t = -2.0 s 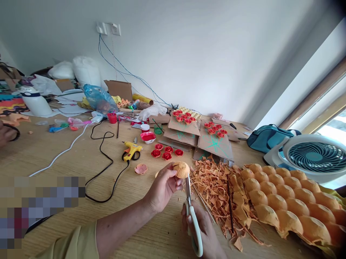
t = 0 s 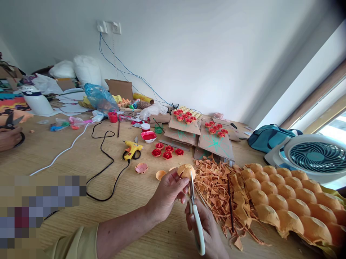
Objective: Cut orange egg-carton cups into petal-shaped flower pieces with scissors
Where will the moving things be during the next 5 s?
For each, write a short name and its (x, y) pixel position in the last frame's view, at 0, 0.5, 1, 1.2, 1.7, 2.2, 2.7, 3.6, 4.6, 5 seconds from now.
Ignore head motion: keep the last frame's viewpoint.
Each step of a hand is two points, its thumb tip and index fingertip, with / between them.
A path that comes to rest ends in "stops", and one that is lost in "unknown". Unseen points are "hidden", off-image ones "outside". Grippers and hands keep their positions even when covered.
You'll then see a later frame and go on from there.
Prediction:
white-handled scissors: (194, 204) (192, 206) (192, 206) (191, 205) (193, 203) (194, 201) (194, 204) (195, 204) (194, 204) (197, 195)
orange egg-carton cup: (187, 171) (186, 173) (187, 169) (181, 159) (183, 168) (188, 168) (189, 170) (190, 172) (188, 169) (178, 168)
left hand: (192, 179)/(189, 180) (194, 182)/(189, 179) (191, 177)/(189, 176) (185, 170)/(183, 170) (180, 177)/(182, 171) (189, 178)/(187, 177) (191, 179)/(189, 178) (192, 180)/(189, 181) (192, 178)/(190, 178) (180, 174)/(178, 174)
right hand: (190, 215)/(188, 222) (188, 215)/(189, 226) (187, 216)/(189, 224) (187, 216)/(188, 221) (190, 215)/(187, 219) (189, 211)/(189, 217) (190, 214)/(190, 220) (191, 213)/(191, 222) (188, 213)/(189, 221) (193, 203)/(196, 209)

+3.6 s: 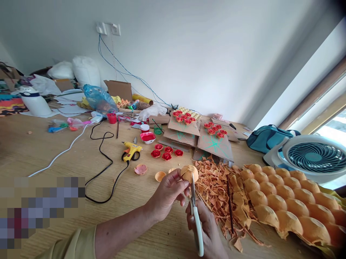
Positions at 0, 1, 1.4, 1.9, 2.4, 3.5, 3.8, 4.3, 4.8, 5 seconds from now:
white-handled scissors: (195, 206) (193, 206) (197, 196) (199, 188) (196, 191) (195, 188) (199, 186) stops
orange egg-carton cup: (189, 173) (187, 171) (177, 170) (161, 163) (154, 159) hidden hidden (154, 165) stops
left hand: (191, 181)/(188, 182) (192, 179)/(189, 179) (180, 175)/(177, 176) (159, 168)/(162, 167) (152, 163)/(155, 164) (158, 169)/(159, 171) (159, 170)/(164, 167) (167, 181)/(170, 180) (162, 184)/(166, 179) (158, 177)/(161, 173)
right hand: (190, 215)/(191, 224) (188, 214)/(189, 222) (193, 204)/(195, 210) (199, 199)/(203, 205) (201, 197)/(199, 203) (200, 197)/(194, 196) (204, 198)/(196, 196) (202, 199)/(195, 195) (202, 198)/(195, 191) (202, 198)/(196, 192)

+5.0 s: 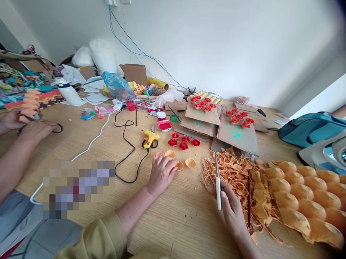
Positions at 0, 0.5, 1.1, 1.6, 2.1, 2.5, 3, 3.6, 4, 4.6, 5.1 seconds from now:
left hand: (175, 166)/(178, 162) (170, 159)/(174, 154) (177, 159)/(181, 158) (186, 157)/(182, 152) (189, 157)/(185, 151) (189, 158)/(185, 151) (189, 158)/(190, 151) (191, 159)/(191, 152) (188, 158)/(191, 152) (181, 160)/(185, 155) (180, 167)/(187, 164)
right hand: (220, 192)/(213, 184) (220, 193)/(213, 184) (221, 193)/(214, 185) (219, 196)/(212, 187) (219, 196)/(212, 190) (218, 196)/(209, 191) (218, 198)/(209, 188) (218, 198)/(209, 187) stops

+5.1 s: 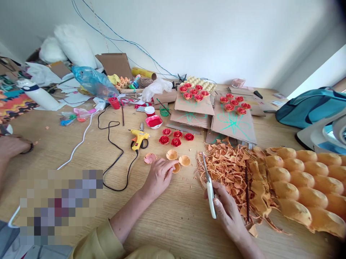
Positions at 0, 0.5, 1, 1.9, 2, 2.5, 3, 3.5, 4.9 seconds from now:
white-handled scissors: (209, 183) (208, 184) (203, 189) (200, 194) (200, 194) (201, 199) (203, 194) (201, 196) (195, 200)
orange egg-carton cup: (176, 168) (181, 165) (180, 156) (181, 159) (181, 160) (184, 163) (180, 160) (180, 161) (180, 176)
left hand: (172, 168)/(180, 164) (178, 169)/(176, 170) (175, 160)/(173, 160) (181, 166)/(177, 167) (181, 167)/(177, 166) (181, 170)/(179, 168) (179, 168)/(177, 164) (178, 167)/(175, 166) (181, 176)/(180, 177)
right hand: (214, 200)/(206, 185) (214, 201)/(206, 185) (203, 202)/(201, 201) (200, 208)/(202, 212) (200, 209)/(202, 213) (201, 216)/(199, 211) (203, 211)/(202, 211) (202, 214)/(201, 210) (196, 213)/(197, 216)

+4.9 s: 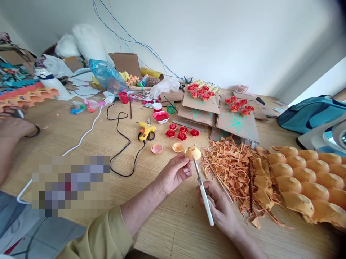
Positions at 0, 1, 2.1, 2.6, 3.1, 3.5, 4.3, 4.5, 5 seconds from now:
orange egg-carton cup: (193, 153) (194, 159) (194, 159) (194, 159) (193, 159) (197, 158) (199, 158) (198, 158) (195, 159)
left hand: (191, 160)/(189, 162) (195, 164)/(194, 166) (195, 164)/(194, 166) (196, 164)/(196, 166) (196, 164)/(196, 166) (195, 166)/(196, 165) (197, 172)/(197, 167) (197, 171)/(196, 167) (200, 171)/(198, 168)

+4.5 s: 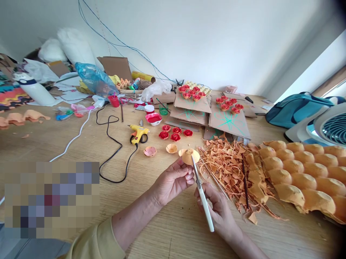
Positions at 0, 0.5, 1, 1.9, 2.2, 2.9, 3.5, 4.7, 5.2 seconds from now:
orange egg-carton cup: (191, 157) (188, 158) (186, 158) (186, 160) (184, 161) (177, 151) (183, 154) (185, 158) (184, 158)
left hand: (190, 170)/(189, 166) (194, 169)/(191, 167) (189, 164)/(189, 167) (194, 167)/(189, 166) (195, 169)/(188, 169) (177, 155)/(177, 158) (182, 159)/(184, 162) (190, 166)/(187, 167) (190, 166)/(186, 166)
right hand: (198, 195)/(201, 206) (195, 196)/(199, 207) (194, 197)/(199, 208) (195, 197)/(200, 208) (194, 200)/(201, 211) (193, 200)/(196, 208) (195, 199)/(192, 205) (195, 201)/(192, 204) (195, 201)/(194, 207)

